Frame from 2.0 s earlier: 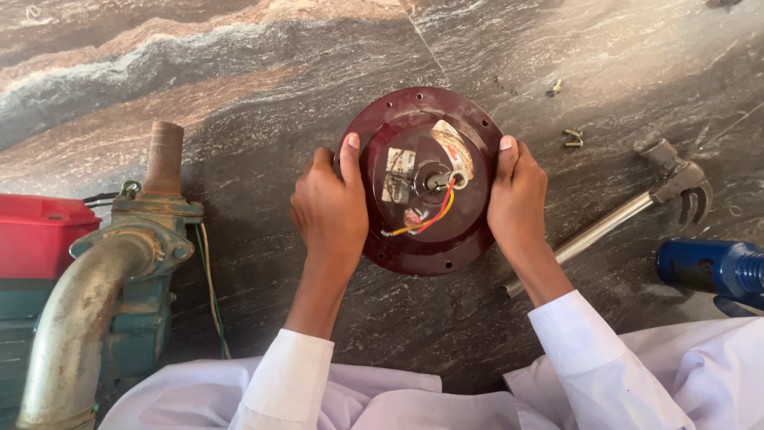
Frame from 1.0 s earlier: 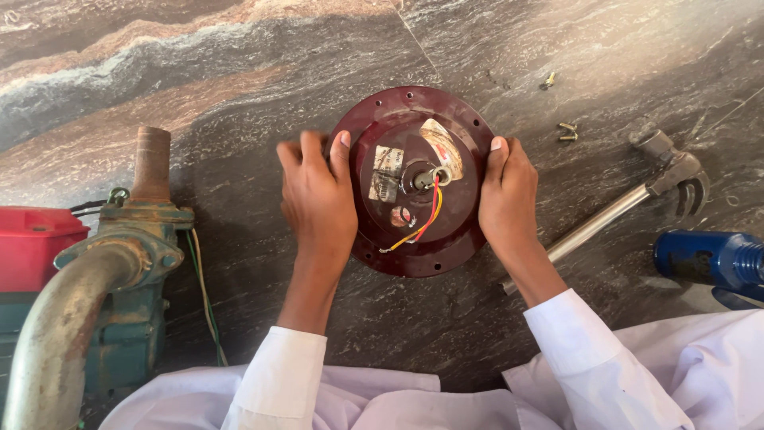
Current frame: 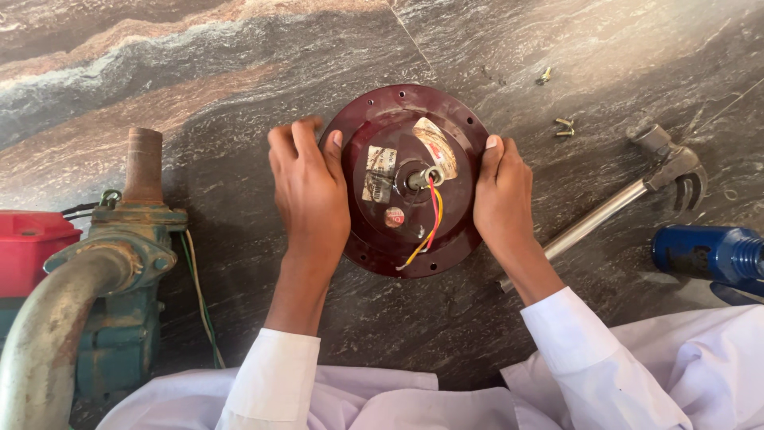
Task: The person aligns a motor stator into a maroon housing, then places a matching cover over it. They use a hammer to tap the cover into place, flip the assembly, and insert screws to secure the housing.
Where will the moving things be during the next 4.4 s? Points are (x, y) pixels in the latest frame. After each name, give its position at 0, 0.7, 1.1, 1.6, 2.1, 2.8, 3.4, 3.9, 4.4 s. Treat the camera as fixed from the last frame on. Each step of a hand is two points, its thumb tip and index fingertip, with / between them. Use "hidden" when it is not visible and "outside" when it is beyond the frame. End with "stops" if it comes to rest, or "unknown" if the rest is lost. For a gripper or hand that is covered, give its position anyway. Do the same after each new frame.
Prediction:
left hand: (335, 131)/(315, 128) (333, 136)/(315, 182) (338, 129)/(312, 127) (332, 138)/(313, 176) (328, 136)/(310, 159) (325, 138)/(314, 166) (324, 138)/(314, 173) stops
right hand: (494, 134)/(488, 164) (494, 138)/(483, 160) (494, 137)/(483, 159) (490, 141)/(479, 159) (491, 140)/(480, 160) (489, 139)/(479, 157) stops

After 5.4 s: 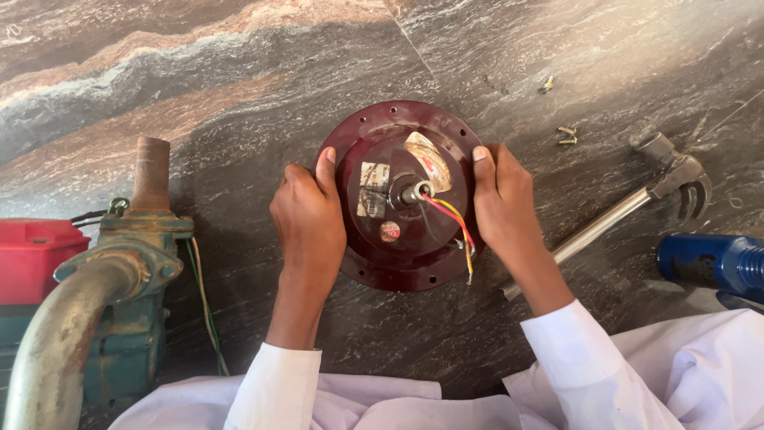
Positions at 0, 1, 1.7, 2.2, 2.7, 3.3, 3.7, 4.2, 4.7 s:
small brass screw: (566, 130) hidden hidden hidden hidden (438, 276) (441, 279) hidden hidden
right hand: (487, 146)/(480, 163) (557, 164)/(550, 150) (447, 297)/(444, 280) (437, 302)/(432, 289) (434, 292)/(439, 286) (433, 289)/(444, 287) (445, 294)/(440, 283) (437, 290)/(450, 294) (435, 290)/(450, 295)

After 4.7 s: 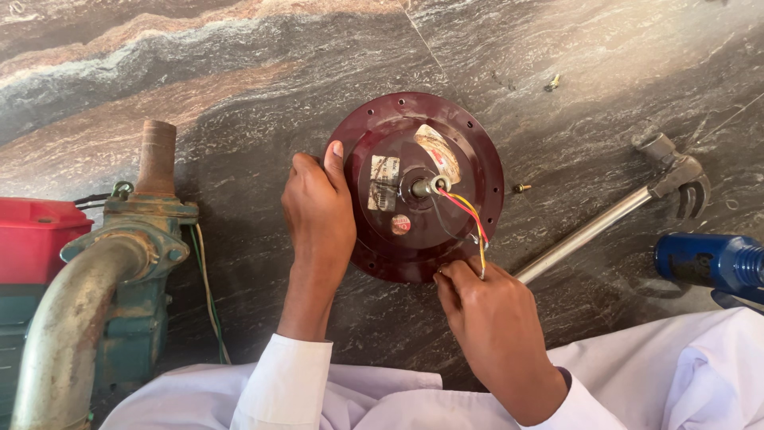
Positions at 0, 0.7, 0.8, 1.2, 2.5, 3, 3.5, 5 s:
right hand: (439, 279)/(454, 284) (436, 275)/(451, 284) (435, 268)/(457, 288) (435, 270)/(453, 271) (444, 280)/(446, 270) (441, 276)/(456, 295) (448, 280)/(450, 268) (450, 278)/(458, 282)

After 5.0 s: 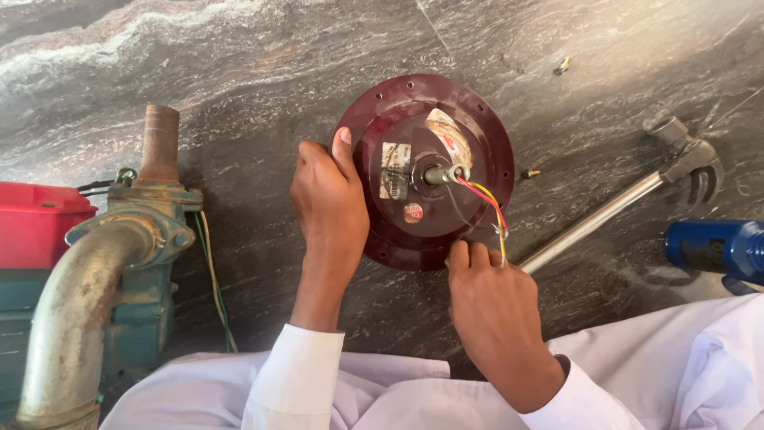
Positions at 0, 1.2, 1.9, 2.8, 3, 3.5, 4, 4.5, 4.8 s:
maroon round motor housing with wires: (424, 172) (421, 173) (419, 172) (421, 180) (421, 176) (424, 184) (425, 238) (426, 237) (438, 222)
small brass screw: hidden hidden hidden (449, 263) (446, 260) (462, 263) (481, 300) (479, 300) (495, 284)
small brass screw: (530, 173) (530, 173) (530, 173) (528, 174) (512, 125) (487, 128) (470, 163) (461, 150) (463, 136)
left hand: (341, 135)/(333, 166) (340, 138)/(333, 171) (339, 137)/(333, 171) (340, 134)/(331, 158) (338, 131)/(334, 123) (344, 148)/(335, 148) (410, 144)/(376, 166) (418, 150)/(382, 154) (420, 136)/(385, 150)
right hand: (457, 267)/(465, 271) (449, 252)/(466, 268) (454, 257)/(466, 268) (534, 178)/(533, 165) (518, 136)/(512, 120) (491, 129)/(484, 132) (468, 172)/(465, 163) (471, 158)/(465, 140) (474, 152)/(463, 135)

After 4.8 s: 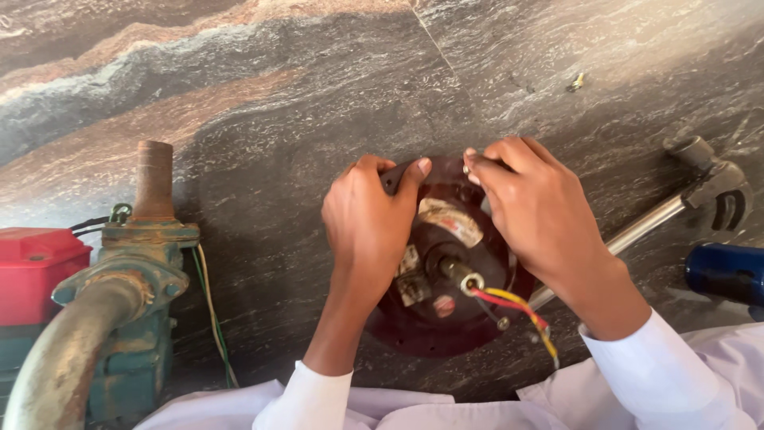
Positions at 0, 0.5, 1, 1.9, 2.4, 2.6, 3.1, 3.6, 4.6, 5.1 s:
maroon round motor housing with wires: (442, 256) (467, 215) stops
small brass screw: (503, 322) (541, 274) (548, 268) (552, 275) stops
left hand: (422, 164)/(385, 176) (439, 122)/(403, 140) (437, 120)/(406, 139) (440, 108)/(419, 132) (431, 118)/(419, 136) (432, 120)/(420, 132) (430, 114)/(420, 133) (429, 117)/(421, 131) (435, 117)/(424, 126) (438, 125)/(424, 130)
right hand: (479, 183)/(467, 164) (484, 118)/(486, 117) (497, 116)/(502, 120) (481, 121)/(489, 123) (474, 115)/(490, 116) (475, 114)/(478, 106) (488, 123)/(480, 111) (485, 118)/(486, 107) (489, 124)/(482, 108) (496, 127)/(476, 113)

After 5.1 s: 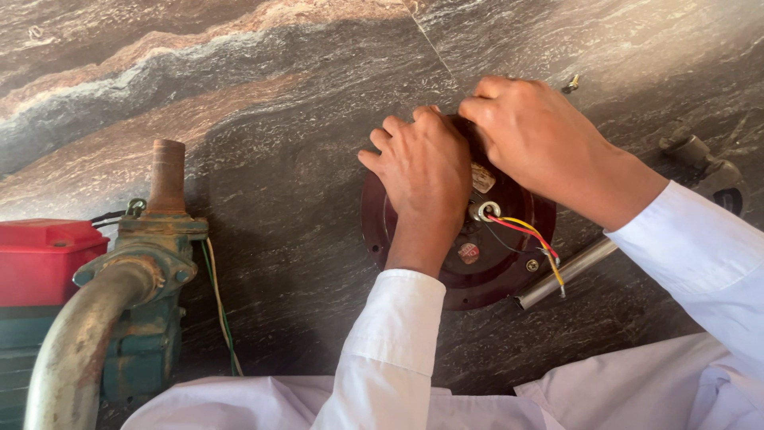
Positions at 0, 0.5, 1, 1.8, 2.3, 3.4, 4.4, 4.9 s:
right hand: (490, 128)/(470, 115) (499, 129)/(480, 112) (479, 130)/(493, 131) (501, 126)/(493, 114) (502, 132)/(489, 117) (499, 129)/(485, 119) (512, 116)/(496, 112) (474, 133)/(491, 137)

